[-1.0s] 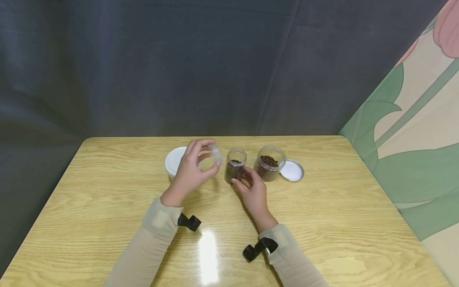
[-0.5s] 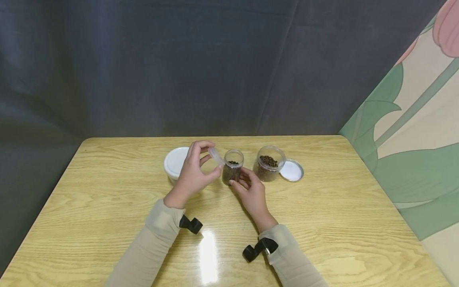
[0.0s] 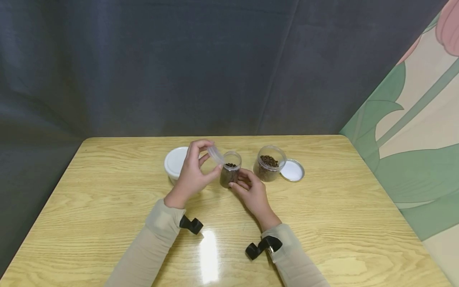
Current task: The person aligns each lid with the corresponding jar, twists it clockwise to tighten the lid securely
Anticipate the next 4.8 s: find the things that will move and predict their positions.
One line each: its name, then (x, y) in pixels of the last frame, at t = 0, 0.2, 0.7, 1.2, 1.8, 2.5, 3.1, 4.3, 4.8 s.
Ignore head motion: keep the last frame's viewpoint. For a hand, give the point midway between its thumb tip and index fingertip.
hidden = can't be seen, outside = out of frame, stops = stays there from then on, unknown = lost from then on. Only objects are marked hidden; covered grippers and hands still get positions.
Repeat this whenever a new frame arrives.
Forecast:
small translucent plastic lid: (216, 155) (218, 156) (225, 161) (227, 162) stops
left hand: (222, 155) (223, 157) (229, 161) (230, 163) (231, 165) (232, 167) (232, 168) (230, 162) (229, 160)

